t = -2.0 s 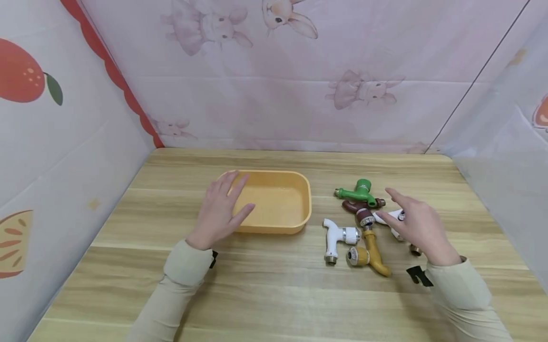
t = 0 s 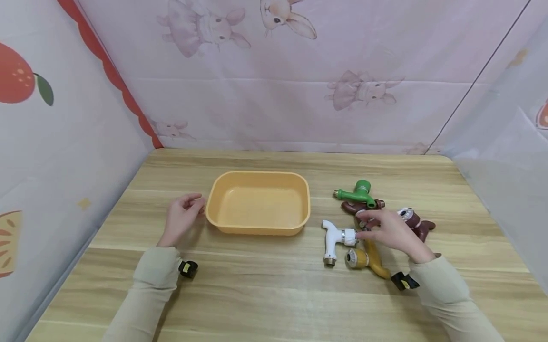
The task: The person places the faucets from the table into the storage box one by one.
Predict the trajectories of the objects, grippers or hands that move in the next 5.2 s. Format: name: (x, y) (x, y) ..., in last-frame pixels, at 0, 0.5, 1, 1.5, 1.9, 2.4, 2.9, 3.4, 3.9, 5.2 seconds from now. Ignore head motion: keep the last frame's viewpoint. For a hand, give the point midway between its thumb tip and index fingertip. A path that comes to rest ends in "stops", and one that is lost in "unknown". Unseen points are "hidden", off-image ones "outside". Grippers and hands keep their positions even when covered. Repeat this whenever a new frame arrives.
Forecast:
white faucet: (337, 237) (337, 237) (336, 238) (336, 238) (337, 237) (335, 227) (336, 211) (322, 196) (306, 189) (267, 176)
left hand: (201, 197) (209, 201) (216, 210) (214, 211) (214, 211) stops
right hand: (352, 225) (345, 228) (339, 234) (339, 237) (341, 236) (339, 226) (341, 211) (327, 196) (310, 189) (270, 175)

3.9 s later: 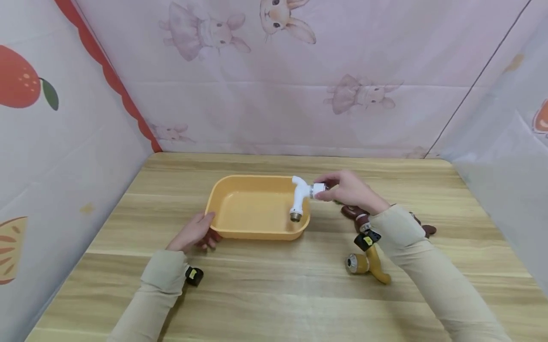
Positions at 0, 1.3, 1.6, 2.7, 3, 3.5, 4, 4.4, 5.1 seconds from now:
white faucet: (306, 192) (266, 179) (262, 179) (245, 189) (242, 191) (238, 192) (236, 196) (236, 200) (237, 202)
right hand: (310, 191) (270, 178) (266, 178) (248, 189) (245, 190) (240, 190) (237, 193) (238, 195) (244, 198)

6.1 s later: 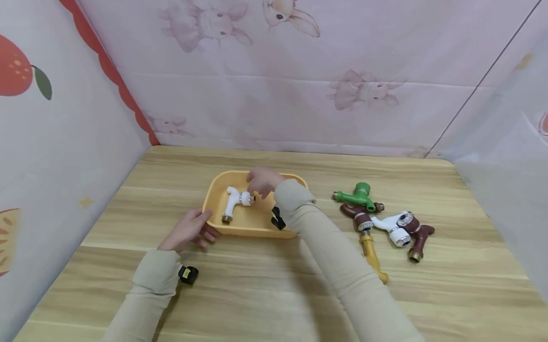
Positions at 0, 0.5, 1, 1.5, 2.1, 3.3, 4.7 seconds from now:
right hand: (244, 185) (241, 184) (259, 189) (273, 191) (293, 186) (331, 183) (351, 182)

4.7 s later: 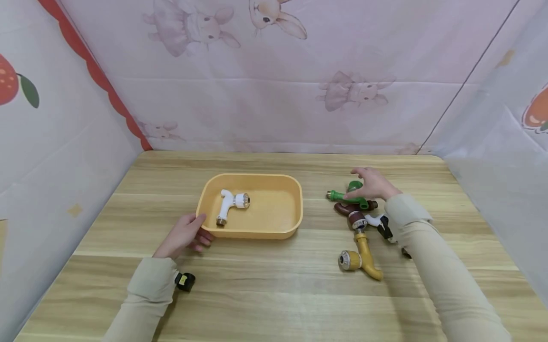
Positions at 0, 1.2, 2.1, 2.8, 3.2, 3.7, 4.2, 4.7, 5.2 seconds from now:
green faucet: (352, 196) (350, 195) (351, 188) (348, 187) (342, 183) (333, 181) (319, 183) (306, 182) (293, 182)
right hand: (344, 184) (343, 192) (348, 185) (344, 184) (338, 181) (328, 178) (315, 178) (303, 177) (290, 178)

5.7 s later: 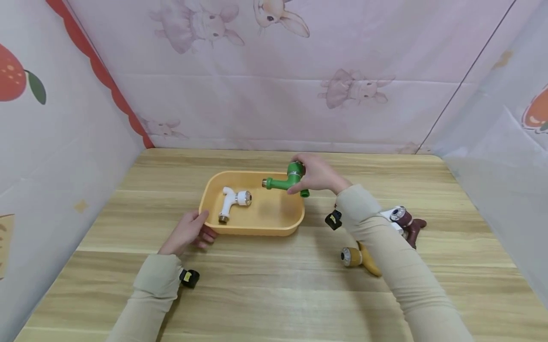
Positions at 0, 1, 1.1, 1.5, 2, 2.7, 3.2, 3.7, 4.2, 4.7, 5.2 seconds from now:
green faucet: (290, 181) (273, 180) (271, 180) (266, 184) (262, 186) (257, 191) (254, 197) (255, 201) (258, 202) (264, 205) (264, 205)
right hand: (285, 178) (267, 178) (266, 177) (262, 181) (258, 184) (253, 187) (251, 191) (253, 192) (255, 192) (255, 187) (257, 183)

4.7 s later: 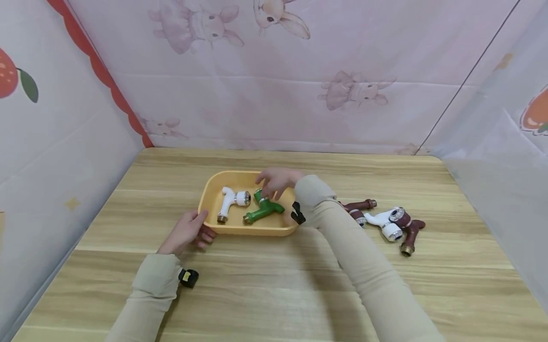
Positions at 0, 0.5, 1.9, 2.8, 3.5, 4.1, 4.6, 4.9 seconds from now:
right hand: (255, 189) (257, 186) (290, 189) (317, 202) (331, 217) (340, 229) (342, 239) (346, 242)

